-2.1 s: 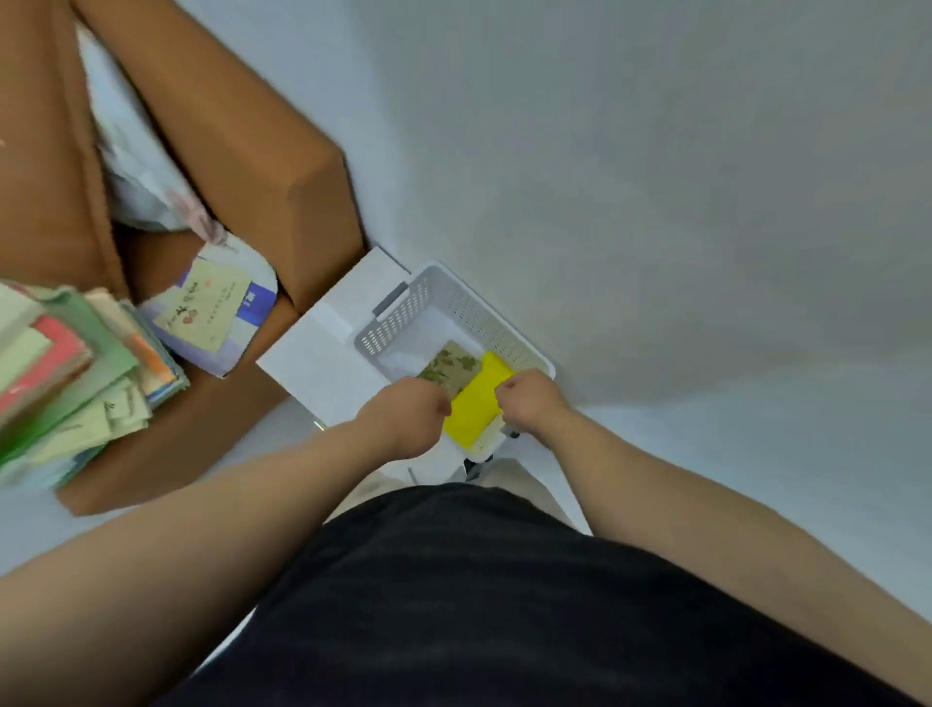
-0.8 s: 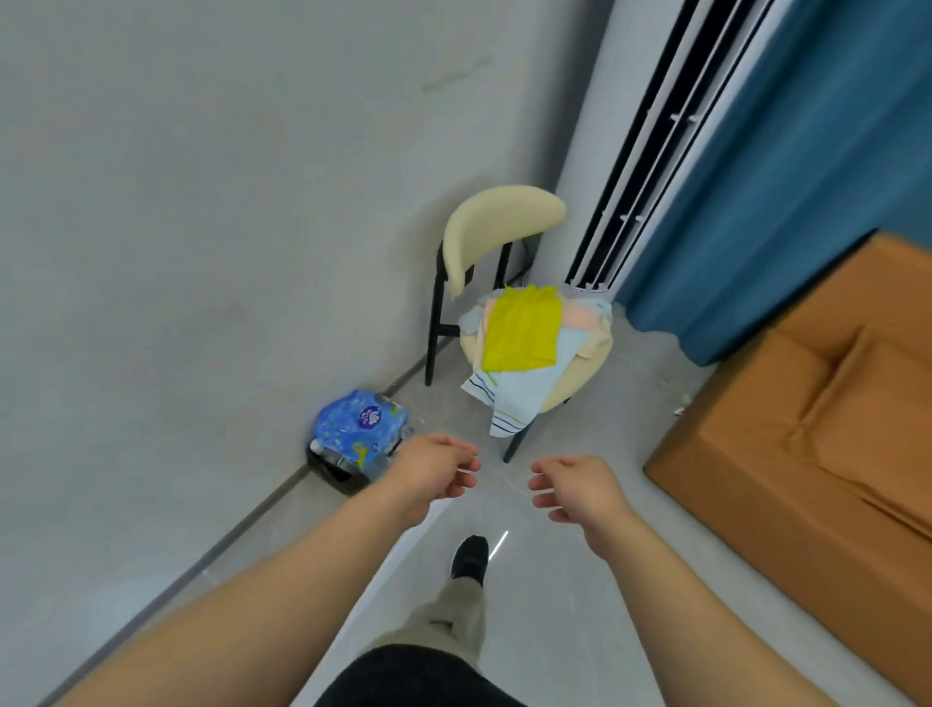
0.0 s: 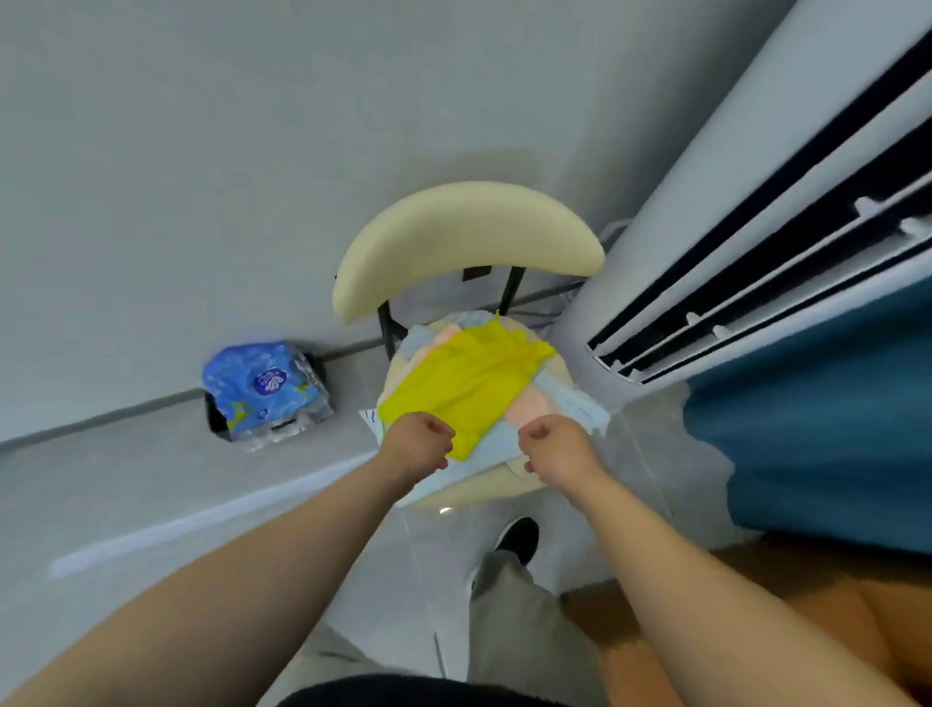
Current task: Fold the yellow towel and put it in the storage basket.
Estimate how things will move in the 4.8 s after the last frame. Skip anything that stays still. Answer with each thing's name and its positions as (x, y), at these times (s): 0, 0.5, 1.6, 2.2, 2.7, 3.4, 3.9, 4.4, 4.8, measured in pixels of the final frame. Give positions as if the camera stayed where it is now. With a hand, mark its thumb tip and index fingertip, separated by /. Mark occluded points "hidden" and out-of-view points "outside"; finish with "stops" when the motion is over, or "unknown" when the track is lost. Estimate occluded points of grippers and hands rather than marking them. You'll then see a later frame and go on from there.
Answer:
yellow towel: (466, 380) (466, 378) (484, 496) (442, 593) (423, 643) (434, 605) (446, 574) (427, 579) (432, 602)
left hand: (440, 444)/(453, 444) (477, 441)/(461, 414) (482, 651)/(476, 625) outside (427, 665)/(437, 697) (443, 667)/(430, 684) (489, 659)/(455, 624) (428, 650)/(434, 642) (428, 645)/(436, 658)
right hand: (524, 437)/(517, 438) (524, 400)/(506, 385) (581, 495)/(576, 494) (500, 597)/(496, 605) (490, 641)/(466, 640) (458, 625)/(447, 620) (463, 588)/(463, 568) (486, 587)/(466, 567) (474, 608)/(480, 607)

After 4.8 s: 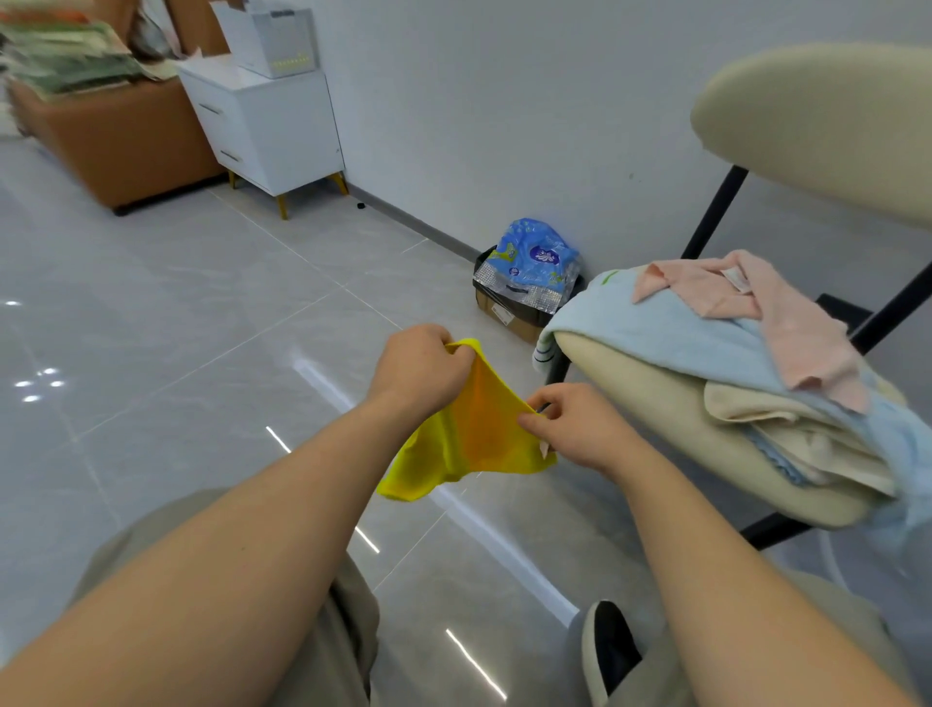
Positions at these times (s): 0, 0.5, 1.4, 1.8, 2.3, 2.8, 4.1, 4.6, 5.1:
yellow towel: (469, 430) (487, 421) (504, 446) (538, 429) (531, 423) (525, 426) (501, 430) (517, 438) (513, 427)
left hand: (459, 347)/(446, 368) (479, 338)/(460, 369) (462, 405)/(478, 393) (441, 401)/(464, 408) (468, 416)/(474, 433) (511, 428)/(472, 416) (456, 383)/(457, 392) (471, 388)/(488, 376) (491, 372)/(482, 369)
right hand: (517, 416)/(522, 424) (512, 420)/(531, 422) (550, 390)/(539, 402) (590, 384)/(574, 388) (582, 391)/(563, 382) (572, 383)/(552, 385) (602, 393)/(590, 367) (628, 388)/(591, 375) (630, 389)/(596, 378)

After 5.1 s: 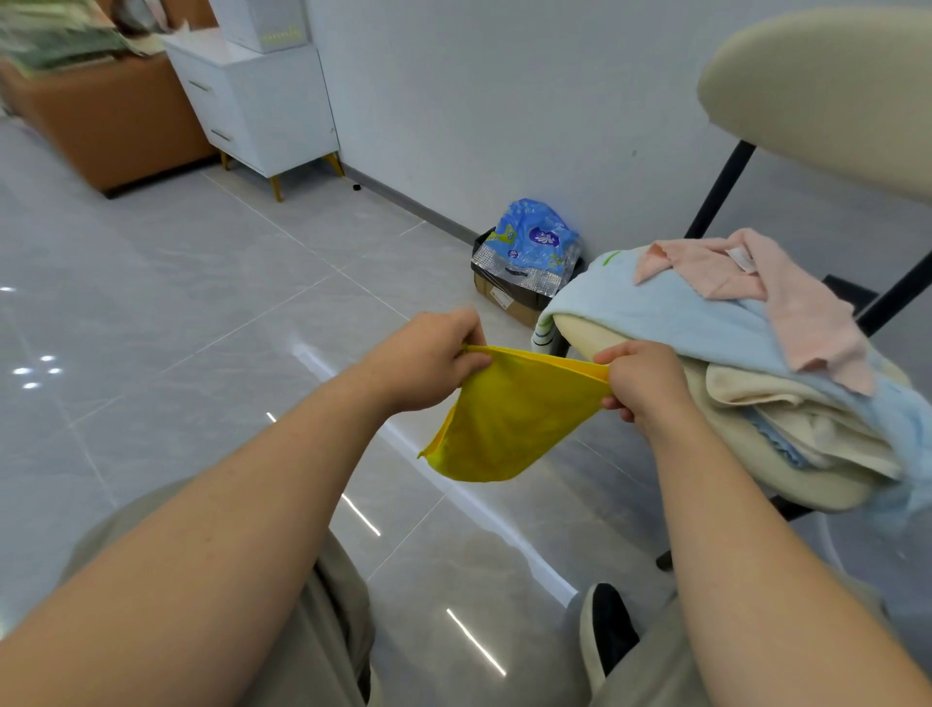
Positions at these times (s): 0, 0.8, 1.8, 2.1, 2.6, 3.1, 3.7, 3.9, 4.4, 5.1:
yellow towel: (510, 411) (512, 396) (515, 404) (481, 404) (487, 408) (497, 433) (512, 422) (495, 407) (506, 391) (525, 387)
left hand: (487, 355)/(478, 351) (489, 344)/(478, 354) (477, 337)/(466, 347) (459, 321)/(455, 331) (476, 350)/(471, 337) (507, 381)/(490, 358) (505, 406)/(503, 383) (454, 383)/(453, 370) (403, 360)/(418, 346) (437, 320)/(438, 319)
right hand: (630, 372)/(596, 361) (617, 368)/(588, 359) (622, 369)/(594, 352) (559, 383)/(559, 371) (566, 436)/(571, 424) (502, 369)/(503, 371) (608, 312)/(610, 331) (608, 315)/(606, 325) (608, 329)/(611, 333) (647, 337)/(647, 342)

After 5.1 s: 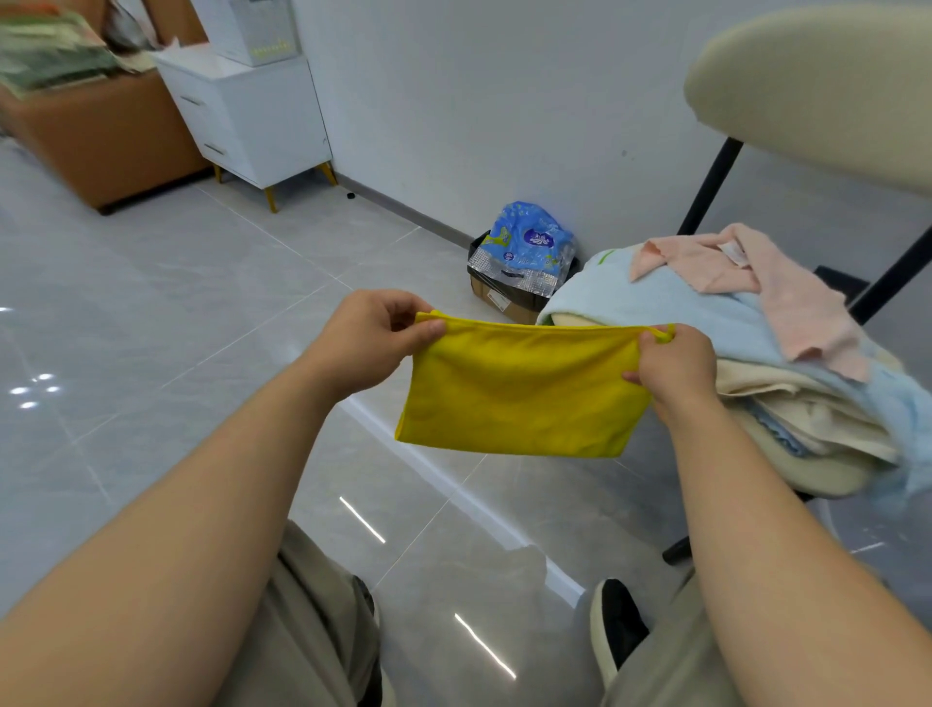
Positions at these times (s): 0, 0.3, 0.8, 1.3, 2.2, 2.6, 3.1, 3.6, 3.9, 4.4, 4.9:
yellow towel: (527, 386) (514, 373) (500, 384) (505, 376) (525, 344) (511, 389) (514, 414) (493, 398) (479, 393) (475, 420) (508, 410)
left hand: (440, 323)/(441, 322) (438, 316)/(418, 328) (391, 343)/(401, 328) (404, 326)/(399, 330) (393, 253)/(389, 264) (467, 353)/(457, 355) (520, 374)/(493, 376) (482, 357)/(485, 341) (464, 355)/(480, 342) (434, 356)/(455, 345) (473, 396)/(473, 371)
right hand: (645, 333)/(645, 337) (638, 341)/(626, 340) (629, 377)/(608, 367) (624, 343)/(638, 344) (677, 282)/(676, 290) (567, 352)/(575, 359) (523, 375)/(505, 375) (547, 391)/(539, 349) (531, 402)/(527, 367) (510, 406)/(563, 417) (533, 376)/(546, 349)

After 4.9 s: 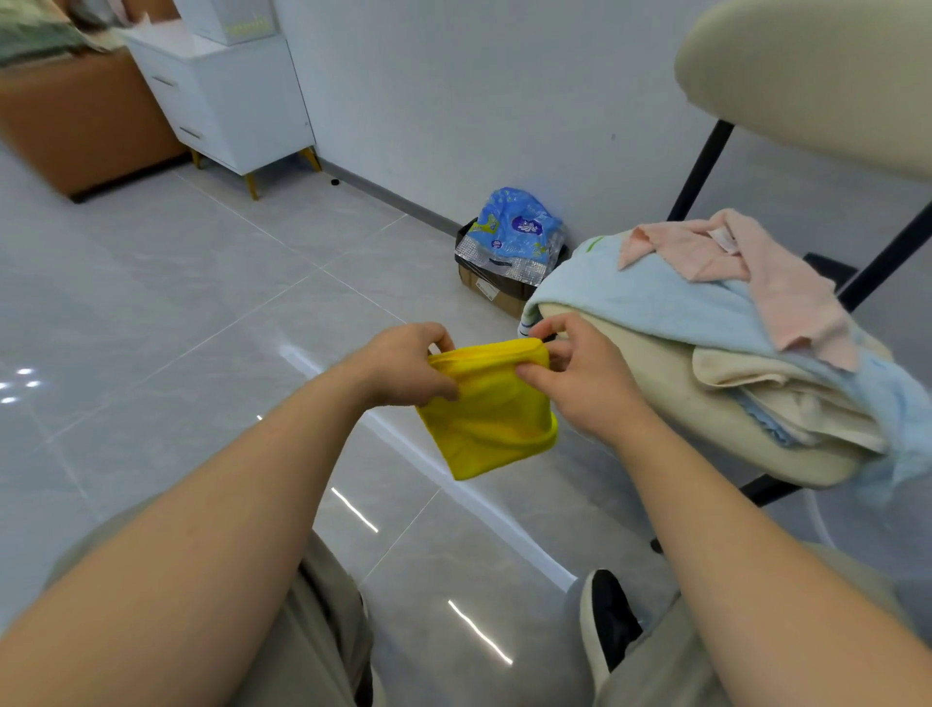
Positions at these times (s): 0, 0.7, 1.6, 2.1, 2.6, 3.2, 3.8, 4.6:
yellow towel: (491, 405) (455, 375) (464, 351) (478, 360) (492, 352) (491, 365) (507, 371) (499, 352)
left hand: (454, 390)/(454, 365) (435, 276)/(432, 278) (417, 259)/(411, 267) (428, 265)/(420, 276) (428, 268)/(421, 278) (443, 311)/(434, 330) (487, 331)/(444, 350) (443, 342)/(461, 344)
right hand: (516, 369)/(530, 341) (502, 382)/(512, 400) (534, 345)/(531, 348) (549, 329)/(543, 343) (575, 324)/(568, 327) (562, 323)/(559, 329) (556, 337)/(552, 352) (552, 356)/(545, 353)

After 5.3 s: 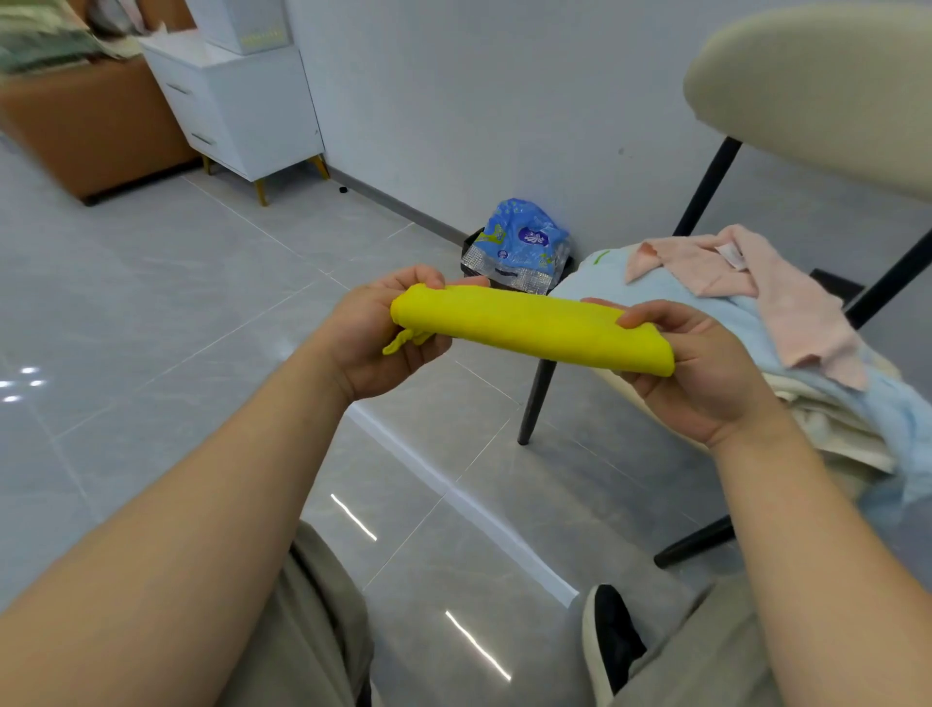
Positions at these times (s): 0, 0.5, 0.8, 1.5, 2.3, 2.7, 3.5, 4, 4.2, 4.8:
yellow towel: (532, 327) (520, 370) (510, 378) (471, 364) outside outside outside outside outside outside
left hand: (438, 298)/(440, 288) (464, 353)/(459, 337) (458, 359)/(439, 353) (407, 323)/(412, 357) outside outside outside outside outside outside
right hand: (625, 354)/(619, 330) (585, 338)/(582, 349) (567, 372)/(562, 363) (530, 326)/(531, 347) outside outside outside outside outside outside

